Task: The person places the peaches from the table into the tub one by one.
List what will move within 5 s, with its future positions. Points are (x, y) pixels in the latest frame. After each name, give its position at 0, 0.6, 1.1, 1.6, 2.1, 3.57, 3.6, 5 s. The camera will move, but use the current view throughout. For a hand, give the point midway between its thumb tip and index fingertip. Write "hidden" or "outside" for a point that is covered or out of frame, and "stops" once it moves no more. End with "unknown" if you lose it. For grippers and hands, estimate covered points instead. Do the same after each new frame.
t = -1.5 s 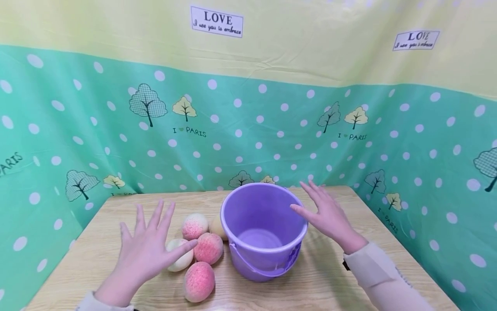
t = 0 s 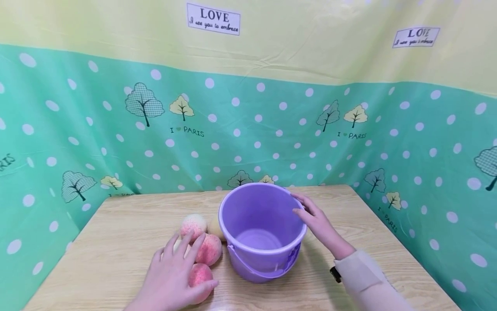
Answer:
left hand: (208, 258) (212, 269) (214, 274) (215, 278) (214, 281) (210, 285) (210, 285) (204, 279)

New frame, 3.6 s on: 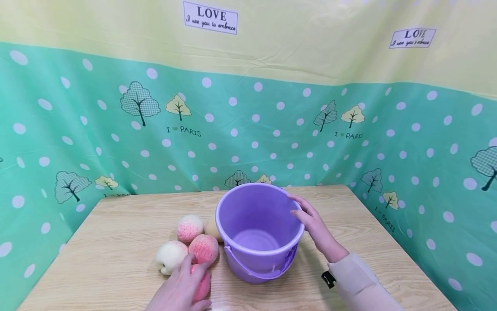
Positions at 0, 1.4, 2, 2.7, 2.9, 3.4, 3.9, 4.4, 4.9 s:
pink and cream peach: (198, 283) (195, 278) (194, 268) (197, 251) (197, 247) (197, 240) (201, 229) (211, 212) (225, 207)
left hand: (207, 286) (200, 280) (201, 271) (202, 252) (203, 249) (205, 241) (209, 230) (221, 217) (231, 206)

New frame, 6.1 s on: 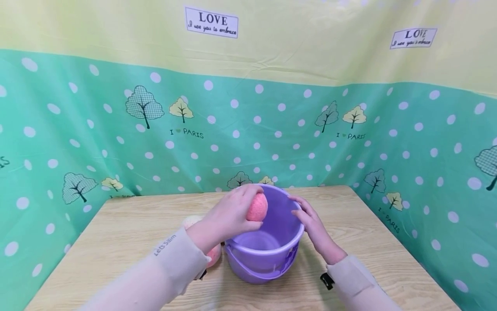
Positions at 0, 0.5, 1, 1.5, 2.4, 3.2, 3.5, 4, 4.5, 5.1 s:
pink and cream peach: (256, 207) (254, 211) (253, 212) (255, 210) (258, 214) (267, 243) stops
left hand: (260, 208) (258, 213) (258, 214) (260, 212) (264, 216) (263, 213) (263, 212) (252, 206) (242, 203) (227, 199)

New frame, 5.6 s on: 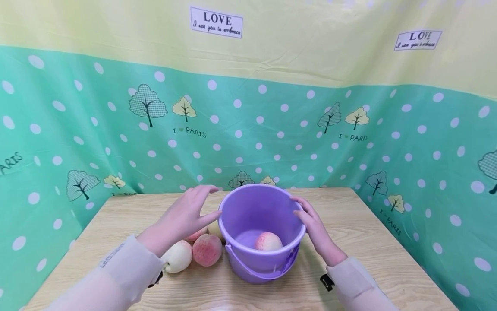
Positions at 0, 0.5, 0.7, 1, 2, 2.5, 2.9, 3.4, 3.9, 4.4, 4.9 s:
left hand: (216, 202) (203, 209) (198, 213) (195, 215) (187, 231) (186, 238) (187, 243) (188, 249) (187, 248) (188, 250) (188, 253)

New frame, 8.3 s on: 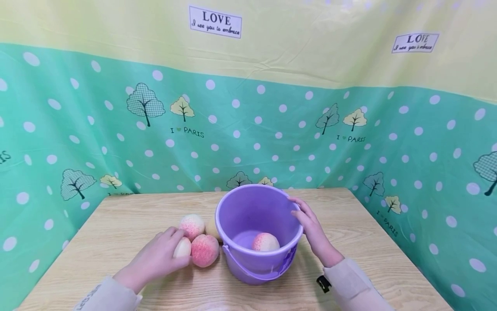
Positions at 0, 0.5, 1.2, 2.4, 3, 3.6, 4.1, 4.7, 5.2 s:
pale cream peach: (178, 251) (179, 248) (181, 245) (184, 242) (184, 238) (185, 233) (187, 226) (189, 218) (195, 212)
left hand: (185, 250) (186, 247) (187, 243) (190, 242) (190, 237) (191, 233) (191, 227) (194, 219) (200, 214)

